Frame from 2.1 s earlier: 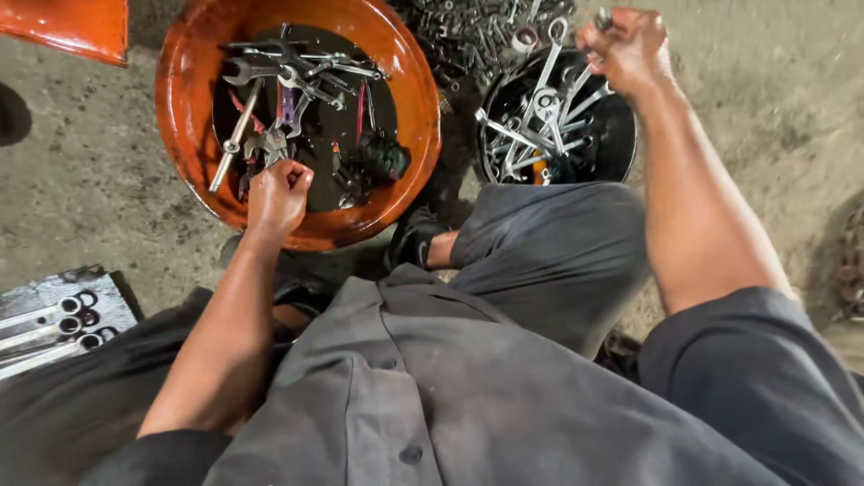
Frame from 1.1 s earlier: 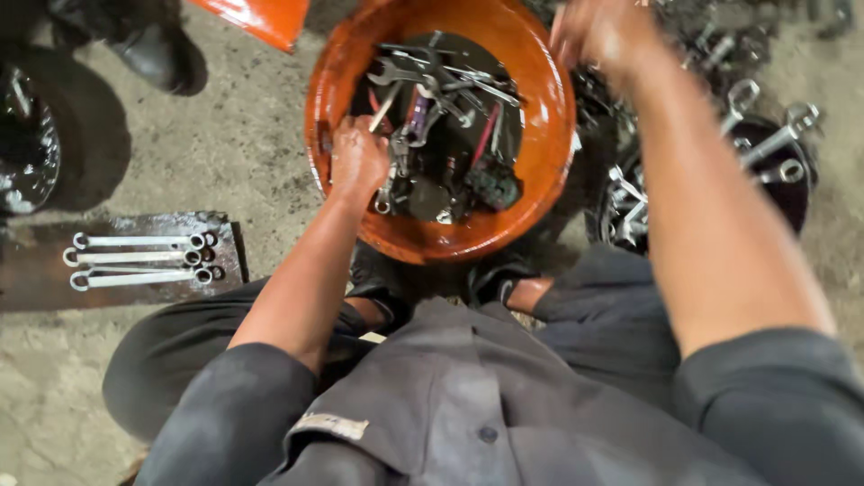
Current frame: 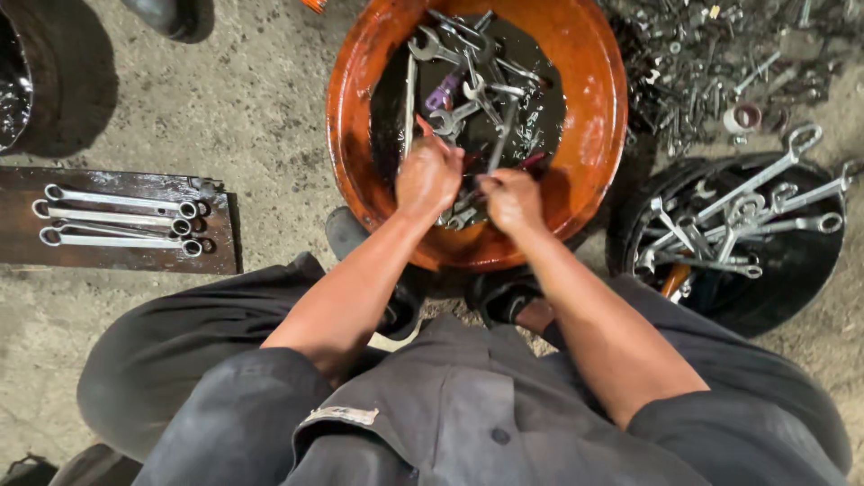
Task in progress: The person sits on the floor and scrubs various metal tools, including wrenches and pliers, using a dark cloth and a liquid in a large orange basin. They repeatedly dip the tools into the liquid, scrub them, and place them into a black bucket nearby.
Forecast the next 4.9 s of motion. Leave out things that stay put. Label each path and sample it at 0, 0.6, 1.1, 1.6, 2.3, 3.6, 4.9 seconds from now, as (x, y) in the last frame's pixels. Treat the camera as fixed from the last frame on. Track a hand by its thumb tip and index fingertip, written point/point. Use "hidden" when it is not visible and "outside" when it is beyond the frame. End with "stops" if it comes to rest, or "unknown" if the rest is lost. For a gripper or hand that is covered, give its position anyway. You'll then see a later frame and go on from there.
bunch of silver wrenches: hidden (467, 141) (488, 140) (420, 108) (436, 119) (482, 127) hidden
red-handled pliers: (520, 167) (525, 167) (526, 175) (437, 142) (458, 136) (472, 138) (472, 138)
left hand: (454, 159)/(436, 159) (458, 170)/(452, 174) (483, 170)/(480, 179) (423, 142)/(421, 150) (440, 159)/(435, 169) (480, 175)/(484, 169) (593, 151)/(582, 133)
right hand: (488, 185)/(486, 186) (527, 147)/(533, 148) (509, 167)/(516, 160) (531, 131)/(525, 96) (504, 185)/(502, 180) (503, 218)/(510, 192) (508, 199)/(513, 180)

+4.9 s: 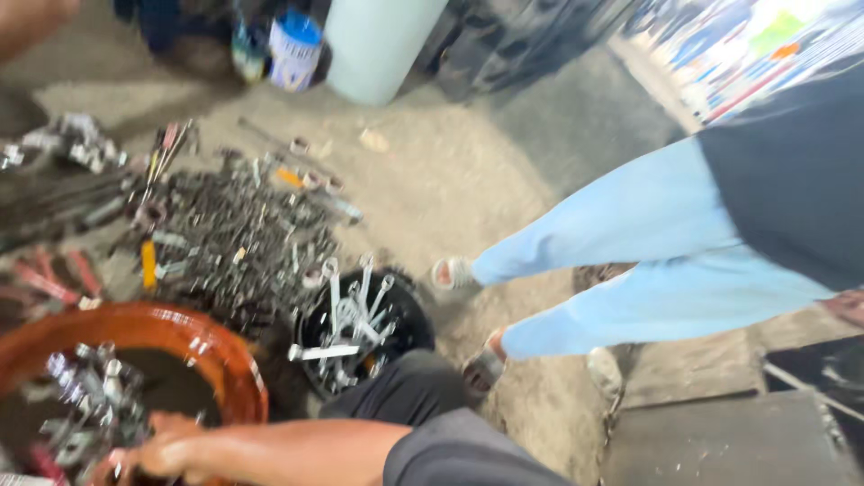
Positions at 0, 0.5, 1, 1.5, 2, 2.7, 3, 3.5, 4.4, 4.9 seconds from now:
dark scrubbing cloth: hidden hidden hidden hidden (232, 388) (248, 322) (233, 377) (211, 421) (248, 371) (267, 374)
bunch of silver wrenches: hidden hidden (122, 323) (178, 381) (213, 374) (213, 378) (205, 387) (160, 404) (220, 421) (229, 422)

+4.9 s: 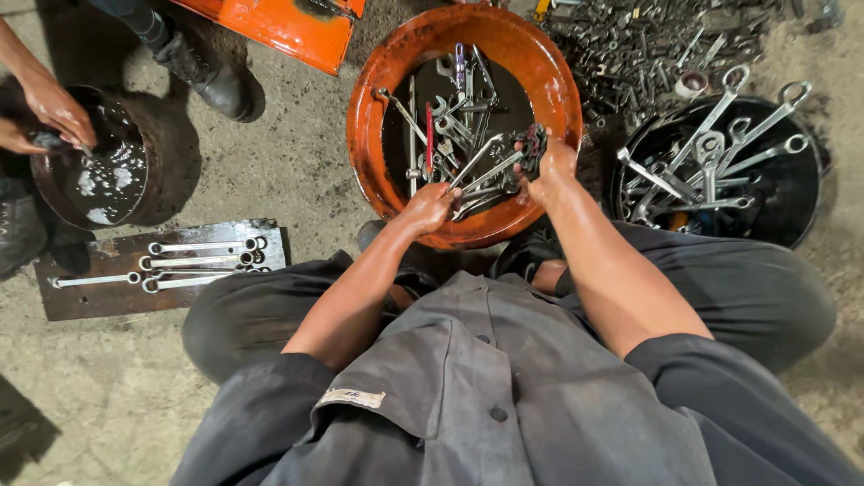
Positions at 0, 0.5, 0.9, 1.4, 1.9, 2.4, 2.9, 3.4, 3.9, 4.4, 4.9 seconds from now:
dark scrubbing cloth: (532, 149) (515, 140) (497, 131) (412, 211) (298, 216) (385, 207) (465, 180) (472, 174) (481, 165) stops
bunch of silver wrenches: (482, 169) (481, 181) (478, 182) (431, 152) (417, 130) (419, 139) (428, 152) (480, 126) (756, 112) (787, 127) hidden
left hand: (459, 192)/(451, 206) (453, 202)/(447, 205) (460, 195)/(452, 199) (451, 168)/(456, 169) (463, 150)/(461, 133) (472, 145)/(470, 141) (475, 155)/(468, 149) (477, 152)/(498, 145) (499, 165)/(494, 162) (440, 145)/(437, 147) (429, 123)/(415, 125)
right hand: (550, 130)/(530, 135) (502, 132)/(512, 124) (480, 133)/(498, 119) (468, 160)/(463, 137) (425, 104)/(425, 129) (468, 175)/(462, 154) (513, 151)/(514, 153) (479, 147)/(475, 146) (764, 101)/(745, 108) (622, 104)/(614, 89) (525, 118)/(541, 99)

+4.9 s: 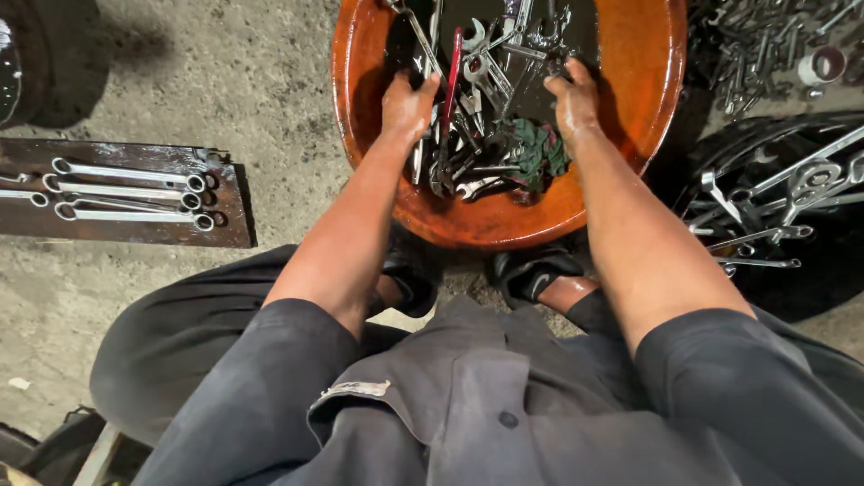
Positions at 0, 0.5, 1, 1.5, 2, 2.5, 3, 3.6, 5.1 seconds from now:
red-handled pliers: (452, 88) (476, 115) (493, 112) (469, 141) (527, 148) (564, 161) (554, 150) (538, 154) (538, 154)
bundle of assorted hand tools: (483, 84) (499, 86) (504, 91) (472, 94) (488, 102) (497, 111) (494, 112) (488, 109) (465, 155)
left hand: (434, 72)/(414, 72) (473, 70)/(466, 93) (476, 73)/(489, 66) (442, 80)/(467, 91) (460, 85)/(477, 94) (449, 91)/(458, 109) (423, 92)/(434, 119) (459, 110)/(432, 107) (418, 192)/(404, 188)
right hand: (548, 81)/(568, 58) (538, 66)/(535, 74) (541, 62)/(539, 88) (524, 71)/(489, 85) (545, 90)/(538, 107) (591, 89)/(563, 109) (590, 83)/(590, 90) (565, 102)/(594, 102) (534, 149)/(542, 125)

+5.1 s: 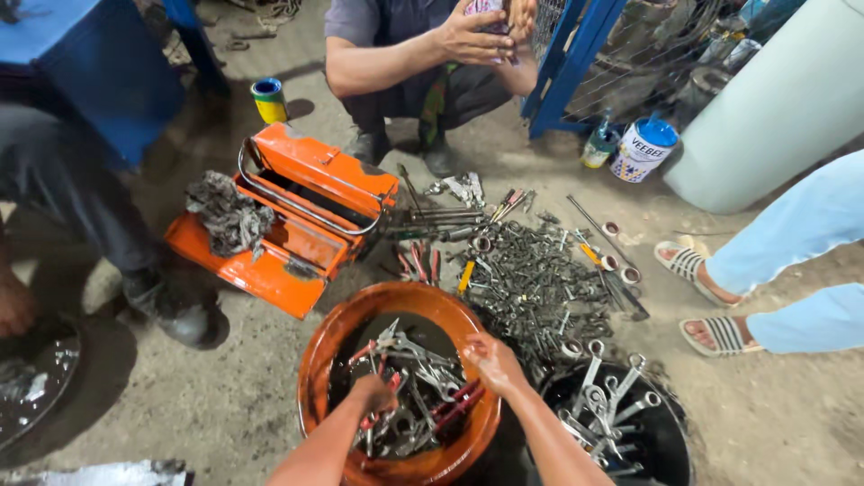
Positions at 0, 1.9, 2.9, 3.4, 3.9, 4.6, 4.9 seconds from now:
dark scrubbing cloth: hidden hidden (451, 350) (439, 336) (434, 347) hidden hidden
silver offset ring wrench: hidden hidden (431, 282) (417, 313) (434, 312) (428, 346) (459, 298)
left hand: (396, 399)/(385, 398) (404, 385)/(406, 390) (432, 317)/(434, 317) (427, 362)/(421, 348) (436, 364)/(435, 342) (423, 359)/(428, 365) (441, 348)/(446, 360)
right hand: (469, 353)/(473, 340) (460, 388)/(460, 383) (465, 333)/(441, 344) (448, 333)/(437, 333) (430, 341)/(430, 335) (431, 308)/(425, 319) (441, 326)/(435, 333)

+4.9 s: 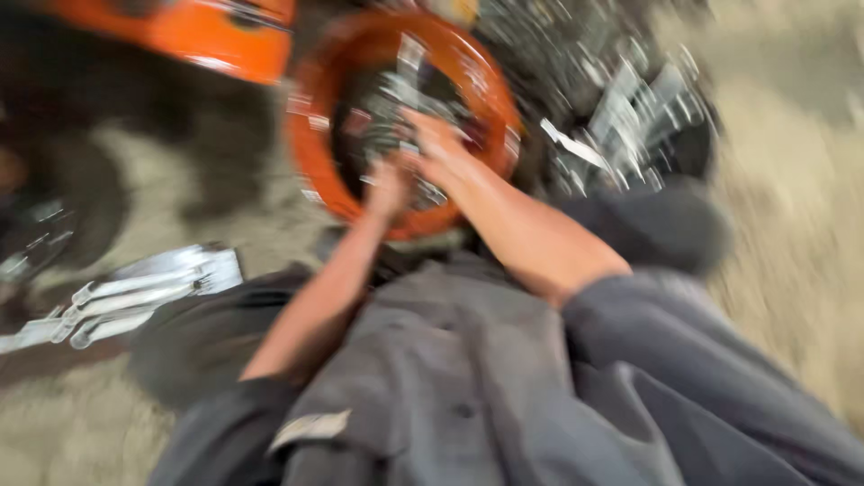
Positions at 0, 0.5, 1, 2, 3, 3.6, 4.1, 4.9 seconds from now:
dark scrubbing cloth: hidden hidden (435, 152) (403, 178) (350, 151) (371, 137) (377, 123) (381, 127)
silver offset ring wrench: (408, 88) (424, 114) (436, 122) (302, 113) (326, 136) (370, 132) (381, 109) (375, 113)
left hand: (396, 155)/(404, 167) (418, 162)/(424, 174) (424, 179)/(424, 194) (325, 112)/(341, 138) (321, 128)/(352, 120) (389, 162)/(381, 152) (388, 165)/(387, 160) (388, 151)/(385, 142)
right hand: (391, 128)/(386, 138) (419, 125)/(418, 133) (429, 134)/(424, 142) (408, 189)/(409, 174) (359, 161)/(353, 149) (359, 138)/(363, 132) (378, 133)/(376, 115) (378, 146)/(372, 117)

